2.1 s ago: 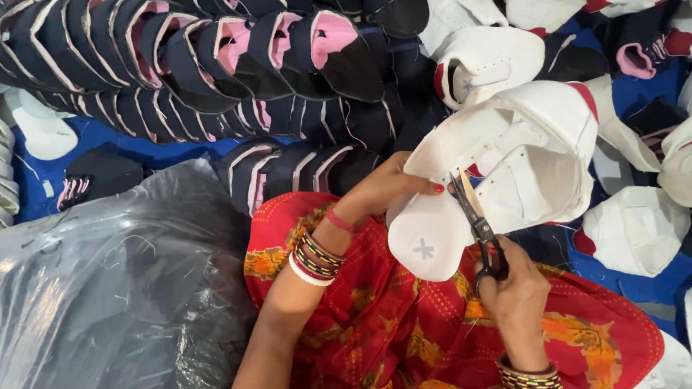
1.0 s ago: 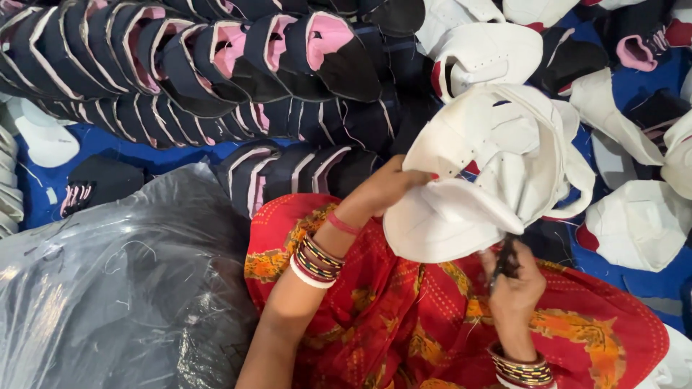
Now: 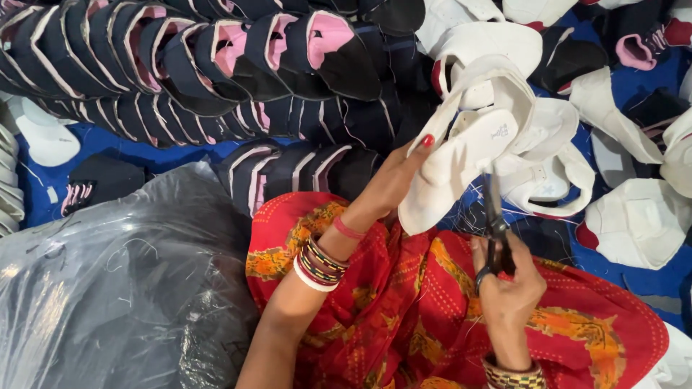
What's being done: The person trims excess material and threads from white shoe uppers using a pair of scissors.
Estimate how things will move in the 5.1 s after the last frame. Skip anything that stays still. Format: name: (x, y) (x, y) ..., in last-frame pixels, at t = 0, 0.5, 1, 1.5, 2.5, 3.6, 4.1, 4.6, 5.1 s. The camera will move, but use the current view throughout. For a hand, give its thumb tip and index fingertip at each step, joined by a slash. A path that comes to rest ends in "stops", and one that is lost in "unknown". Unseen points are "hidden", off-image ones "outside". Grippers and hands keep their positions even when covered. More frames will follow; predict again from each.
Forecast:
black-handled scissors: (496, 225) (487, 165) (455, 217) (460, 213) (452, 215) (446, 227) (449, 225) (462, 223) (520, 239)
white shoe upper with red heel: (470, 140) (465, 153) (464, 131) (475, 154) (480, 138) (457, 156) (458, 159) (452, 170) (455, 161)
left hand: (426, 145)/(440, 138) (425, 154)/(442, 158) (414, 145)/(433, 134) (425, 149)/(452, 154) (409, 152)/(421, 146) (413, 135)/(398, 152) (417, 138)/(397, 156) (420, 145)/(395, 167) (413, 137)/(394, 155)
right hand: (477, 242)/(500, 228) (453, 176)/(477, 169) (449, 240)/(466, 223) (466, 236)/(469, 214) (459, 240)/(464, 221) (455, 258)/(460, 236) (459, 251)/(464, 231) (478, 243)/(479, 223) (486, 250)/(501, 245)

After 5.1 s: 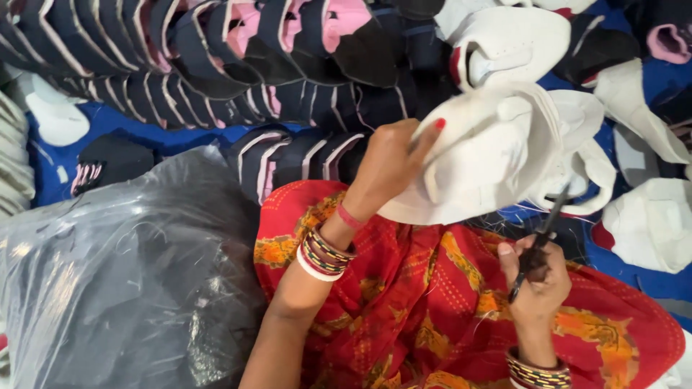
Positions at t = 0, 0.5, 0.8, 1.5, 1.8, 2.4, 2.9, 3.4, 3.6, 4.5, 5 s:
black-handled scissors: (543, 238) (591, 205) (619, 217) (586, 205) (628, 218) (573, 175) (543, 151) (518, 119) (530, 131) (621, 205) (624, 222)
white shoe upper with red heel: (481, 153) (510, 151) (543, 166) (486, 195) (510, 180) hidden hidden hidden hidden hidden hidden
white shoe upper with red heel: (578, 116) (578, 116) (578, 116) (578, 116) (578, 116) (578, 116) (599, 132) (561, 127) (564, 131) (578, 119) (531, 161)
left hand: (437, 127)/(415, 146) (458, 168)/(466, 147) (473, 183)/(484, 185) (448, 169)/(459, 170) (457, 188)/(469, 149) (442, 133)/(457, 126) (446, 164)/(461, 156) (447, 180)/(457, 171) (445, 177)/(450, 171) (459, 176)/(466, 125) (450, 171)/(460, 145)
right hand: (505, 247)/(522, 243) (523, 212)/(547, 214) (542, 216)/(574, 203) (563, 225)/(550, 212) (573, 219)/(588, 218) unknown

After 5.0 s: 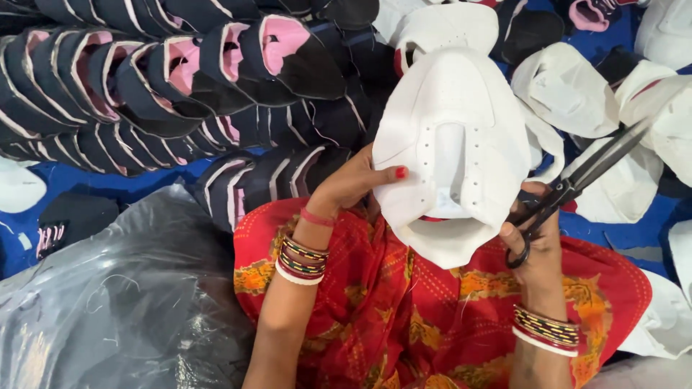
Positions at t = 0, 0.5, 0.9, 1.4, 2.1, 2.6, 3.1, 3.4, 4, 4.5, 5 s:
black-handled scissors: (566, 189) (511, 233) (505, 234) (499, 235) (502, 226) (537, 228) (598, 179) (597, 192) (519, 217) (500, 199) (514, 180)
white shoe upper with red heel: (452, 155) (421, 112) (422, 116) (423, 119) (430, 126) (432, 127) (528, 178) (538, 138) (447, 116) (479, 118) (495, 98)
left hand: (404, 172)/(409, 145) (388, 157)/(390, 131) (387, 159)/(391, 131) (390, 161)/(393, 133) (398, 174)/(401, 142) (402, 178)/(407, 148) (436, 199)/(463, 210) (405, 180)/(422, 145) (447, 187)/(444, 163) (453, 195)/(449, 166) (454, 200)/(442, 149)
right hand: (498, 223)/(523, 187) (495, 255)/(530, 237) (489, 259)/(522, 240) (483, 258)/(515, 240) (477, 253)/(513, 231) (498, 252)/(513, 241) (595, 210)/(546, 195) (516, 215)/(545, 188) (501, 240)/(528, 218) (496, 228)/(508, 204) (498, 204)/(520, 188)

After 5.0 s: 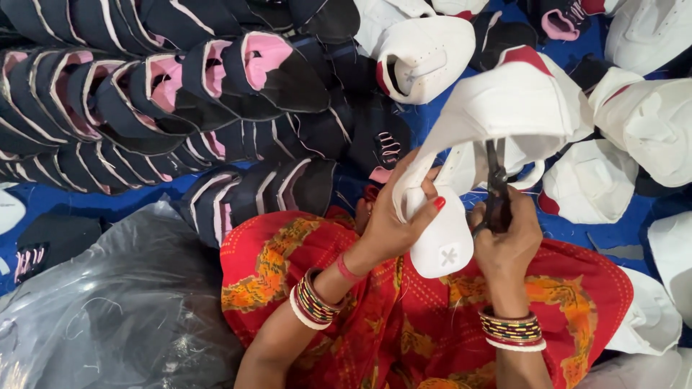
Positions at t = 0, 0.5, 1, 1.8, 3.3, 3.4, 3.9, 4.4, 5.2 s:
black-handled scissors: (496, 182) (503, 204) (489, 188) (500, 197) (436, 184) (439, 182) (447, 178) (450, 161) (468, 186)
white shoe upper with red heel: (487, 135) (484, 156) (468, 130) (464, 141) (404, 163) (408, 166) (404, 161) (408, 160) (401, 154)
left hand: (439, 203)/(426, 153) (433, 202)/(427, 146) (420, 187)/(409, 136) (419, 193)/(415, 154) (391, 147)/(393, 136) (393, 145)/(398, 136) (396, 148)/(402, 139) (395, 139)/(403, 145) (380, 143)/(395, 142)
right hand: (481, 205)/(502, 189) (490, 208)/(499, 190) (472, 214)/(493, 198) (465, 215)/(484, 207) (449, 222)/(453, 190) (451, 218)/(457, 187) (484, 210)/(476, 187) (491, 180)/(480, 167) (500, 209)/(494, 183)

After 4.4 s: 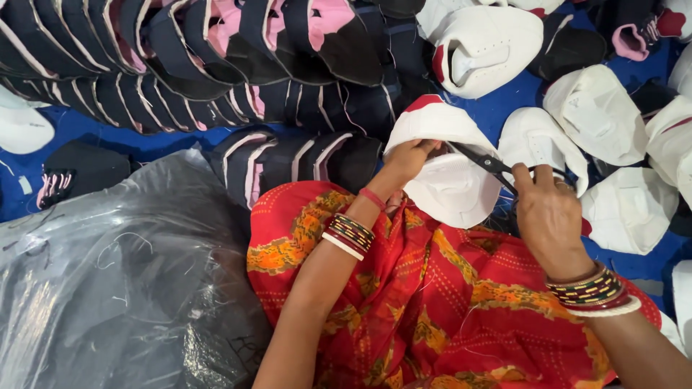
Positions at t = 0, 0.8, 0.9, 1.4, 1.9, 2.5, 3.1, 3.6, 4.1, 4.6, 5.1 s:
black-handled scissors: (492, 164) (503, 191) (530, 205) (576, 184) (558, 136) (517, 154) (521, 175) (512, 160) (553, 175) (585, 209) (493, 216)
white shoe upper with red heel: (443, 160) (438, 153) (438, 147) (474, 156) (580, 175) (550, 218) (536, 223) (507, 219) (483, 195) (483, 209) (462, 189)
left hand: (436, 138)/(440, 145) (420, 138)/(433, 140) (416, 138)/(430, 137) (466, 190)/(472, 165) (487, 182)/(495, 137) (476, 171)/(482, 155) (465, 172)/(476, 167) (467, 173)/(459, 165) (442, 143)/(436, 141) (443, 175)/(448, 151) (434, 157)/(432, 141)
right hand: (531, 188)/(522, 174) (533, 217)/(534, 190) (536, 222)/(545, 210) (544, 181)/(559, 183) (517, 170)/(544, 160) (493, 171)/(524, 161) (495, 173)/(522, 176) (489, 179)/(517, 173) (527, 184)/(561, 180) (552, 217)/(569, 208) (500, 223)/(508, 210)

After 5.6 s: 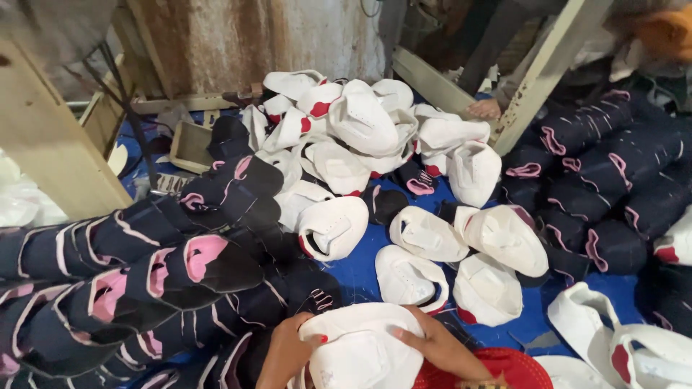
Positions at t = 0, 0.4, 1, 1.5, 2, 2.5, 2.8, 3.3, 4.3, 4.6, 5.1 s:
black-handled scissors: hidden hidden hidden hidden hidden hidden (376, 340) (376, 340) (376, 340) (376, 340) (389, 334)
white shoe upper with red heel: (362, 348) (370, 360) (381, 339) (383, 349) (385, 360) (389, 363) (510, 105) hidden hidden hidden hidden
white shoe upper with red heel: (333, 227) (333, 227) (333, 227) (333, 227) (333, 227) (333, 227) (333, 227) (333, 227) (332, 227) (315, 276) (312, 310)
left hand: (320, 335)/(315, 319) (328, 338)/(325, 321) (334, 324)/(335, 313) (340, 329)/(342, 323) (339, 327)/(340, 324) (333, 327)/(341, 310) (271, 314)/(289, 309) (283, 319)/(300, 315) (306, 308)/(311, 300) (324, 308)/(308, 286) (306, 304)/(306, 293)
right hand: (402, 319)/(397, 307) (421, 321)/(418, 307) (345, 327)/(352, 310) (351, 319)/(358, 311) (357, 314)/(352, 304) (412, 321)/(410, 315) (572, 112)/(566, 122) (600, 49)/(593, 50) (332, 260)/(336, 251) (337, 286)/(334, 277) (389, 370)/(392, 358)

